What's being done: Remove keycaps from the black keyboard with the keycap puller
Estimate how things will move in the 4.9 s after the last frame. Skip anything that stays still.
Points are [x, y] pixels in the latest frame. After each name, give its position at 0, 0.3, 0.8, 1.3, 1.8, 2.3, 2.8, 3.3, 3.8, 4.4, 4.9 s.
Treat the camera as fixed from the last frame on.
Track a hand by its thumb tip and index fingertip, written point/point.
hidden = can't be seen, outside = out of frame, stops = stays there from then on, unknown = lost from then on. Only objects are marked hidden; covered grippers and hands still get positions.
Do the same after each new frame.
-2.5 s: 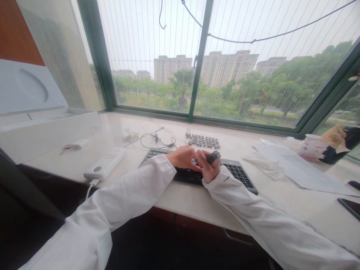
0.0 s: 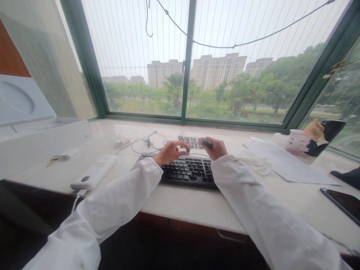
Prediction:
small black keycap: [189, 149] [184, 146] [171, 142] [177, 136] [181, 139] [180, 141] hidden hidden hidden hidden hidden
left hand: [190, 154]/[189, 150] [184, 150]/[185, 147] [173, 142]/[172, 141] [177, 137]/[178, 136] [181, 140]/[180, 140] [180, 142]/[180, 141] [181, 141]/[181, 141] [179, 142]/[180, 140] [181, 141]/[181, 141] [182, 142]/[182, 140] [185, 145]/[184, 145]
right hand: [200, 143]/[201, 144] [208, 146]/[206, 145] [207, 148]/[205, 146] [209, 148]/[208, 147] stops

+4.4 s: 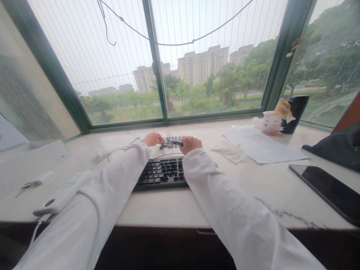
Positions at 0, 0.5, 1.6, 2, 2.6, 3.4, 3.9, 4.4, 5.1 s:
dark gray keycap puller: [177, 143] [177, 141] [171, 135] [170, 139] [169, 140] [175, 140] stops
left hand: [162, 144]/[162, 142] [159, 147]/[159, 147] [157, 161]/[157, 161] stops
right hand: [183, 145]/[183, 144] [182, 143]/[182, 143] [164, 131]/[167, 142] [164, 135]/[165, 146] [163, 135]/[165, 146] [169, 137]/[168, 146] [165, 139]/[167, 146] [166, 137]/[166, 146] [167, 137]/[170, 146]

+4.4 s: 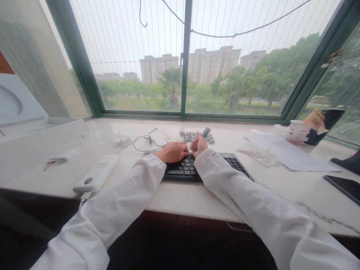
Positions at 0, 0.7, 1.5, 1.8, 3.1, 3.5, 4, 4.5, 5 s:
dark gray keycap puller: [205, 134] [207, 134] [206, 135] [207, 136] [201, 134] [197, 133] [196, 135] [205, 134] [203, 134]
right hand: [197, 131]/[198, 140] [199, 131]/[202, 141] [198, 131]/[201, 140] [198, 132]/[201, 140] [194, 128]/[194, 140] [188, 130]/[190, 143] [187, 132]/[189, 145] [199, 127]/[198, 139] [197, 127]/[198, 141]

